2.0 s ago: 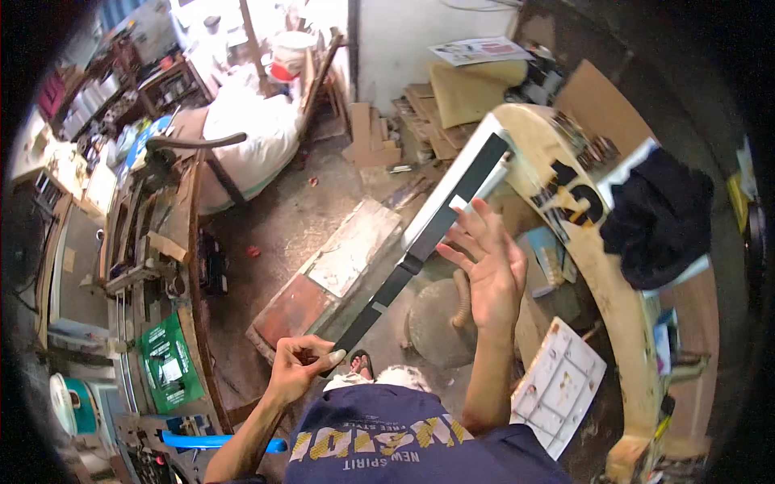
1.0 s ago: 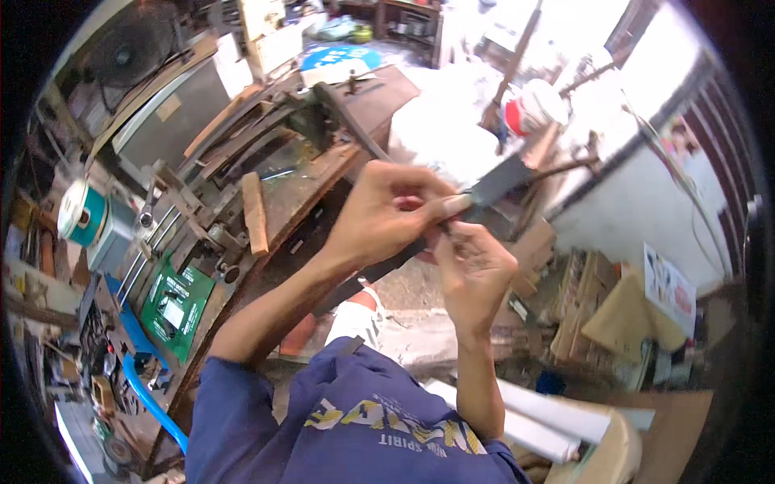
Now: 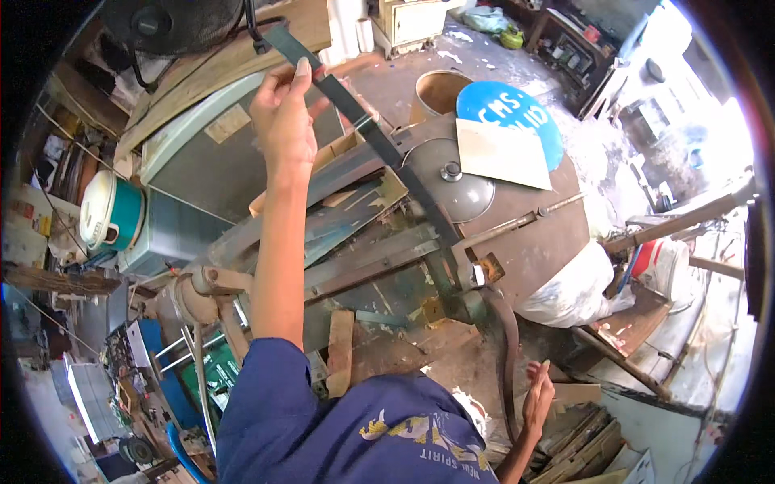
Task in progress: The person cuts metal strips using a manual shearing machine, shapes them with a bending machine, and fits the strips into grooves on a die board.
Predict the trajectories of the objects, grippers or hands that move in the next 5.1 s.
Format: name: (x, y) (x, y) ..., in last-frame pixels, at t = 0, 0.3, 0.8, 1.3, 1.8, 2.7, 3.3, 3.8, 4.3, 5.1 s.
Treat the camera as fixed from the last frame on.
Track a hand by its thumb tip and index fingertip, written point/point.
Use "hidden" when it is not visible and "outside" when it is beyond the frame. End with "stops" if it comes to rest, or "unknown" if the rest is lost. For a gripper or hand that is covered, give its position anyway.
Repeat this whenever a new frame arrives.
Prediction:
dark metal strip with tape and a small bend: (375, 137) (390, 127) (310, 143) (336, 256) (377, 258) (413, 242) (416, 242) (411, 236) (311, 178) (356, 236)
curved rusty shear lever: (507, 351) (507, 351) (516, 350) (524, 344) (529, 322) (526, 370) (526, 373) (499, 359) (506, 315) (506, 315)
left hand: (308, 61)/(307, 62) (310, 82)/(313, 82) (226, 103)/(231, 97) (378, 245)/(379, 238) (391, 252)/(377, 236) (415, 246)/(407, 243) (418, 246)/(408, 243) (410, 242)/(397, 241) (273, 82)/(269, 79) (345, 233)/(345, 229)
right hand: (547, 363)/(531, 366) (534, 363)/(520, 375) (511, 395)/(505, 410) (549, 419)/(567, 446) (578, 397)/(602, 415) (564, 438)/(587, 442) (558, 428)/(576, 445) (497, 404)/(502, 402) (458, 375)/(479, 344) (497, 304)/(540, 258)

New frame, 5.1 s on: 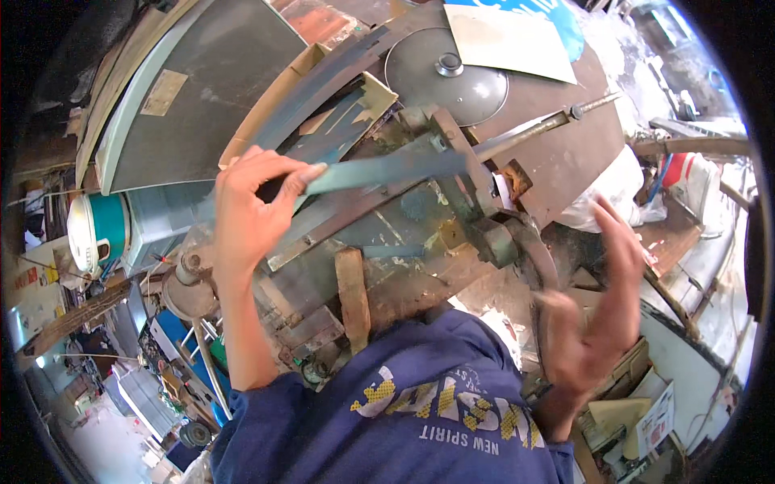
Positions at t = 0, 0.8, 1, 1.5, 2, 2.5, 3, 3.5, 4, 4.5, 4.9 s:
dark metal strip with tape and a small bend: (333, 179) (370, 183) (386, 176) (421, 165) (418, 159) (419, 158) (408, 155) (369, 150) outside outside outside
curved rusty shear lever: (541, 266) (573, 286) (567, 272) (567, 294) (566, 309) (568, 320) (566, 323) (503, 280) outside stops
left hand: (317, 180)/(317, 174) (363, 178)/(347, 165) (374, 184)/(367, 168) (420, 162)/(411, 162) (424, 160)/(409, 166) (424, 160)/(410, 166) (421, 155)/(408, 161) (380, 147)/(368, 156) (528, 473)/(519, 465) outside outside
right hand: (538, 274)/(598, 205) (623, 390)/(635, 413) (630, 372)/(641, 404) (618, 389)/(624, 426) (603, 397)/(607, 437) (600, 401)/(606, 439) (596, 414)/(602, 424) (530, 336)/(539, 336) outside outside outside

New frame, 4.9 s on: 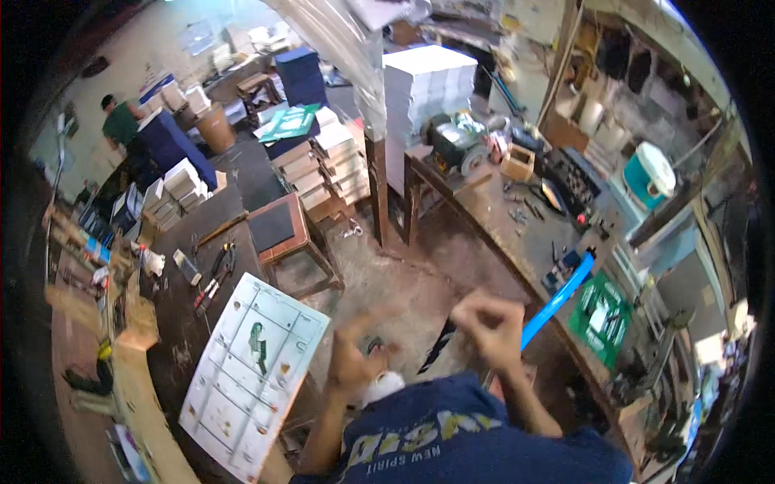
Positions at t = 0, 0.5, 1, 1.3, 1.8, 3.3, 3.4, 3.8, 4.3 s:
dark metal strip with tape and a small bend: (438, 346) (509, 269) (518, 225) (502, 205) (468, 194) (502, 188) (501, 180) (495, 178) (469, 194)
left hand: (396, 332)/(390, 304) (419, 167)/(422, 167) (446, 178)/(443, 179) (480, 121)/(484, 102) (479, 128)/(486, 123) unknown
right hand: (454, 313)/(455, 314) (519, 219)/(516, 239) (522, 203)/(519, 217) (511, 190)/(506, 201) (480, 184)/(471, 193) (516, 181)/(513, 181) (517, 173)/(515, 173) (508, 170)/(508, 175) (470, 175)/(473, 174)

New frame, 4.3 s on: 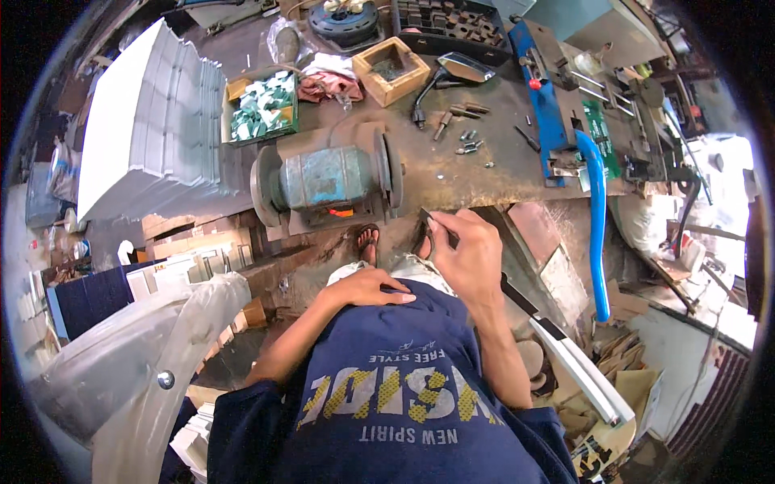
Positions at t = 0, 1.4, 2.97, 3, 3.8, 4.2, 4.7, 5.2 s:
dark metal strip with tape and a small bend: (499, 283) (469, 287) (494, 269) (491, 270) (447, 280) (500, 289) (531, 426) (434, 470)
left hand: (407, 303)/(401, 293) (361, 285)/(359, 270) (411, 256)/(413, 239) (410, 257)/(410, 237) (305, 189)/(327, 209) (465, 336)/(462, 317) (497, 399)/(498, 394) (463, 449)/(461, 450)
right hand: (438, 225)/(437, 215) (409, 220)/(415, 217) (453, 261)/(447, 246) (452, 260)/(448, 249) (408, 217)/(409, 216) (539, 254)/(540, 233) (565, 453)/(554, 446) outside/(412, 483)

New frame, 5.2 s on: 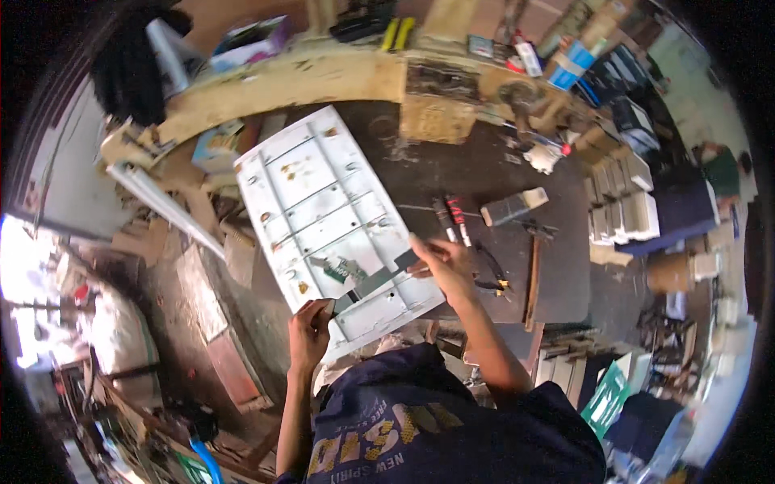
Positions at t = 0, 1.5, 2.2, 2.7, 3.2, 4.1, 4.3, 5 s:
dark metal strip with tape and a small bend: (373, 282) hidden hidden hidden hidden hidden hidden (387, 265)
long plain dark metal strip: hidden hidden hidden (89, 403) (107, 401) (50, 363) (56, 336) (149, 286)
curved rusty shear lever: (127, 370) (127, 370) (127, 370) (127, 381) (129, 381) (99, 382) (99, 382) hidden
left hand: (326, 311)/(329, 303) (151, 349)/(143, 333) (188, 393)/(188, 395) (89, 424)/(90, 425) (112, 403)/(115, 409) (63, 384)/(60, 381) (64, 363)/(60, 358) (136, 299)/(140, 291)
right hand: (412, 242)/(413, 255) (247, 314)/(265, 316) (118, 299)/(119, 295) (92, 368)/(92, 361) (102, 366)/(105, 362) (85, 372)/(85, 361) (60, 349)/(59, 330) (125, 294)/(132, 280)

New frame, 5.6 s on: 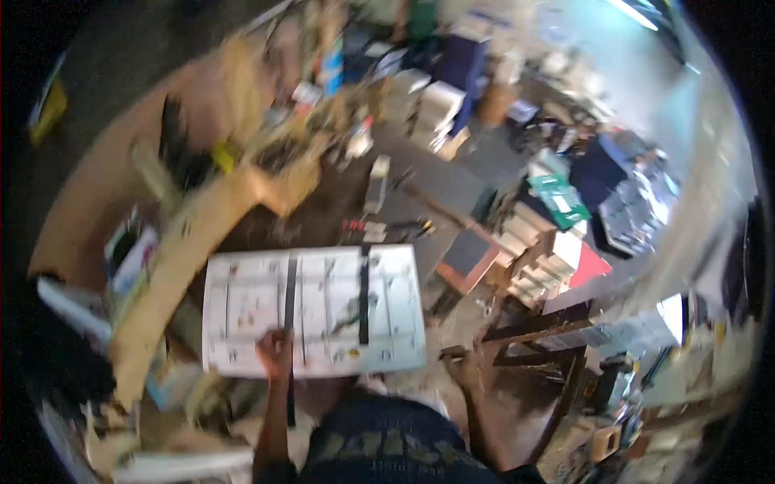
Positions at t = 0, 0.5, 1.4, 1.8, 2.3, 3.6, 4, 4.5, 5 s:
long plain dark metal strip: (289, 333) (304, 317) (287, 320) (333, 282) (532, 372) outside outside outside outside
left hand: (290, 331)/(286, 332) (303, 320)/(298, 306) (294, 330)/(288, 317) (335, 287)/(335, 278) (535, 380)/(540, 374) outside outside outside outside
right hand: (444, 359)/(442, 353) (491, 351)/(490, 347) (491, 369)/(488, 364) (506, 436)/(506, 438) (525, 459)/(531, 455) outside outside outside outside

